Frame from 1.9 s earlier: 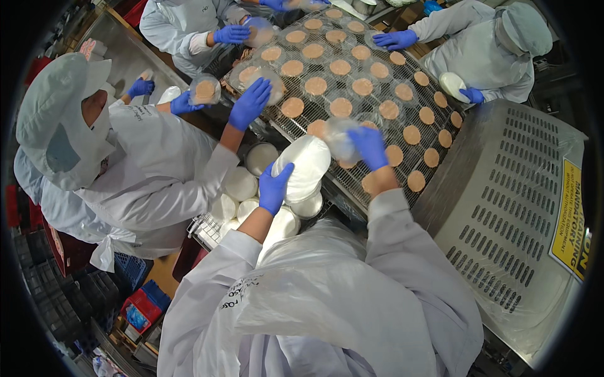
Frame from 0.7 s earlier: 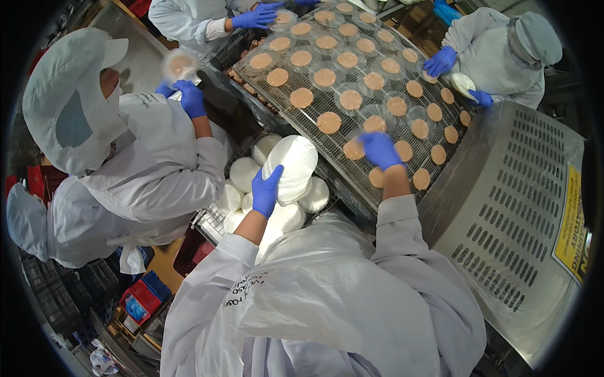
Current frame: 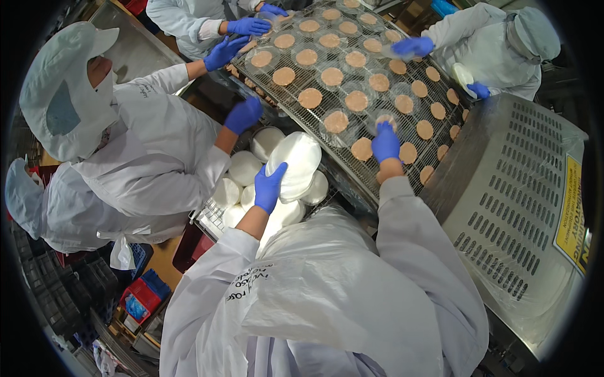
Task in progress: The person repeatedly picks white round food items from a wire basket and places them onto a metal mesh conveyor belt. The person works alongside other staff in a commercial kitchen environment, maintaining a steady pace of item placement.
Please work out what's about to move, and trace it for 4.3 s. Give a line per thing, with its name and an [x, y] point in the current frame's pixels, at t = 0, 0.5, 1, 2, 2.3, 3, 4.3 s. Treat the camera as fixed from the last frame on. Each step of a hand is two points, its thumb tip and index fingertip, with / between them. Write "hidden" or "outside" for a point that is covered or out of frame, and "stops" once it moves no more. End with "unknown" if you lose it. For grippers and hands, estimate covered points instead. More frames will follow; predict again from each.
stack of white round sheets: [294, 165] [299, 162] [306, 154] [307, 163] [304, 161] [310, 157] [299, 157]
translucent round sheet: [384, 123] [373, 99] [373, 99] [373, 99] [373, 99] [373, 99] hidden
translucent round sheet: hidden [333, 127] [396, 114] [382, 98] [382, 98] [382, 98] hidden
translucent round sheet: hidden hidden hidden [424, 98] [408, 103] [408, 103] hidden
left hand: [285, 165]/[281, 161] [288, 162]/[284, 157] [298, 154]/[292, 150] [300, 160]/[295, 157] [297, 156]/[293, 152] [304, 153]/[298, 150] [270, 145]/[278, 140]
right hand: [378, 132]/[381, 123] [343, 123]/[344, 120] [383, 124]/[386, 118] [421, 106]/[420, 105] [379, 131]/[381, 127] [385, 126]/[386, 124] [324, 128]/[324, 124]

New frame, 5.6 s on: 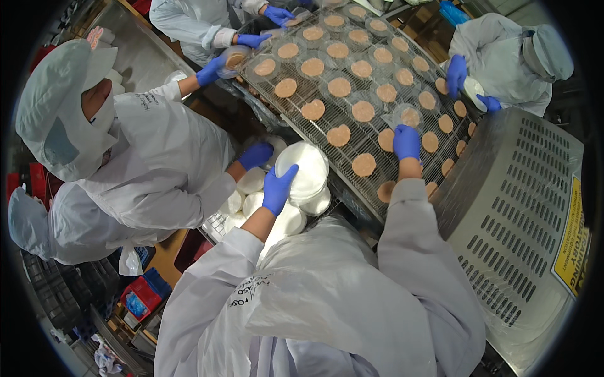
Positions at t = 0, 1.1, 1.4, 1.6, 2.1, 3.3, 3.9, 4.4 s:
stack of white round sheets: [302, 171] [349, 172] [350, 168] [347, 166] [334, 173] [318, 186] [318, 183] [319, 168]
translucent round sheet: hidden [381, 148] [459, 131] [441, 134] hidden hidden hidden hidden
translucent round sheet: hidden hidden hidden hidden hidden [338, 163] [432, 135] [419, 123]
left hand: [296, 166]/[291, 161] [344, 165]/[338, 160] [344, 164]/[337, 159] [343, 162]/[336, 157] [331, 165]/[325, 161] [309, 181]/[305, 173] [302, 184]/[298, 177] [307, 169]/[303, 162]
right hand: [397, 129]/[397, 129] [388, 143]/[386, 139] [442, 135]/[445, 130] [403, 155]/[408, 145] [440, 141]/[441, 139] [346, 165]/[345, 162] [414, 138]/[420, 130] [349, 148]/[346, 143]

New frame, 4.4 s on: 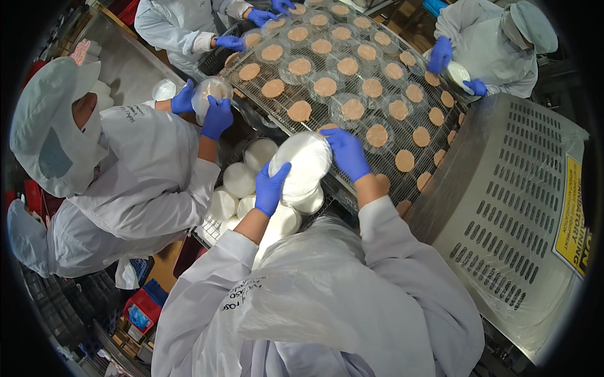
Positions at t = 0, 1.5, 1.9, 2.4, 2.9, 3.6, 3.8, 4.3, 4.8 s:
stack of white round sheets: [301, 164] [300, 168] [289, 170] [299, 162] [288, 162] [295, 165] [289, 167] [302, 163] [312, 172]
translucent round sheet: hidden hidden hidden hidden hidden [319, 150] [396, 119] [399, 111] [399, 111]
left hand: [289, 166]/[284, 160] [287, 172]/[283, 166] [279, 172]/[275, 167] [291, 160]/[287, 153] [279, 164]/[275, 158] [287, 163]/[283, 158] [279, 167]/[275, 161] [294, 161]/[290, 155] [305, 170]/[301, 165]
right hand: [329, 142]/[326, 137] [349, 130]/[349, 121] [396, 112]/[395, 112] [316, 145]/[321, 137] [399, 123]/[399, 117] [336, 133]/[338, 133] [404, 114]/[403, 113] [335, 144]/[338, 140] [428, 128]/[427, 125]

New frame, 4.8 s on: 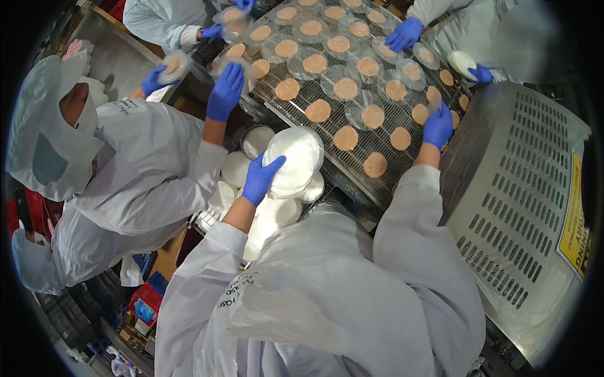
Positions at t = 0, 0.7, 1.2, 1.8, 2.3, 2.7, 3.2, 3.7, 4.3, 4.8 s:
stack of white round sheets: [293, 161] [283, 155] [262, 118] [271, 105] [278, 102] [268, 106] [271, 110] [269, 112] [270, 113] [266, 120]
translucent round sheet: hidden hidden hidden hidden [281, 75] [348, 72] [327, 64] hidden hidden hidden
left hand: [285, 159]/[282, 153] [271, 151]/[269, 143] [250, 114]/[250, 111] [263, 102]/[263, 102] [272, 97]/[271, 97] [262, 105]/[261, 104] [266, 104]/[265, 103] [264, 107]/[263, 106] [265, 109]/[264, 108] [260, 115]/[259, 115]
right hand: [429, 111]/[429, 107] [333, 71]/[335, 58] [296, 70]/[301, 58] [362, 62]/[364, 59] [295, 88]/[298, 85] [353, 75]/[358, 71] [290, 88]/[291, 88] [297, 86]/[299, 86] [309, 91]/[310, 86] [352, 78]/[355, 77]

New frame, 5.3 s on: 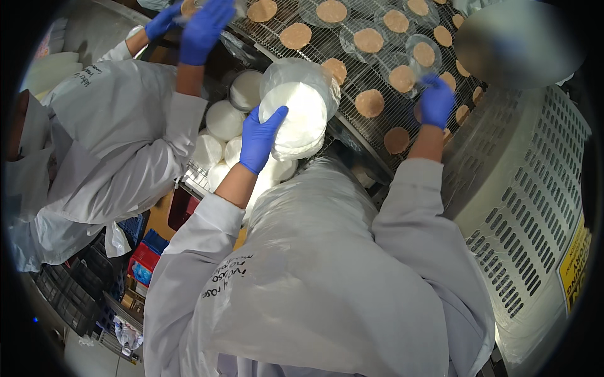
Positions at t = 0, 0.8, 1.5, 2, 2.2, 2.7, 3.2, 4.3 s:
stack of white round sheets: [295, 115] [291, 176] [302, 216] [355, 196] [355, 193] [330, 219] [319, 238] [308, 220]
translucent round sheet: hidden hidden hidden [480, 240] [534, 189] [482, 210] [482, 210] hidden
left hand: [286, 112]/[282, 105] [279, 176]/[272, 157] [293, 222]/[282, 203] [352, 194]/[334, 175] [349, 190]/[334, 173] [325, 218]/[312, 197] [315, 239]/[306, 213] [281, 225]/[272, 197]
right hand: [421, 85]/[420, 77] [343, 128]/[342, 110] [389, 195]/[382, 180] [416, 123]/[397, 114] [460, 88]/[447, 69] [428, 142]/[421, 123] [374, 184]/[357, 170] [332, 144]/[331, 118]

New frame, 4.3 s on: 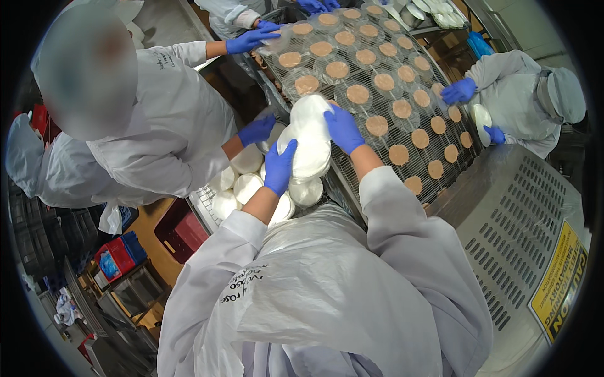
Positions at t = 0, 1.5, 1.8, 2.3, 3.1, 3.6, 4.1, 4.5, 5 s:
stack of white round sheets: [305, 149] [283, 152] [286, 162] [256, 155] [318, 157] [316, 157] [306, 161] [315, 162] [299, 167]
translucent round sheet: hidden [362, 109] [407, 119] hidden hidden hidden hidden hidden hidden
translucent round sheet: hidden hidden hidden hidden hidden hidden [427, 135] [433, 155] [433, 155]
left hand: [293, 141]/[290, 136] [271, 144]/[269, 141] [277, 152]/[275, 148] [247, 148]/[247, 144] [307, 155]/[303, 149] [308, 152]/[302, 146] [297, 158]/[292, 151] [306, 160]/[300, 153] [291, 165]/[286, 158]
right hand: [323, 113]/[325, 108] [372, 110]/[372, 107] [403, 125]/[403, 120] [323, 44]/[321, 38] [416, 111]/[415, 103] [346, 136]/[345, 130] [402, 117]/[401, 118] [372, 141]/[372, 132] [427, 122]/[426, 118]

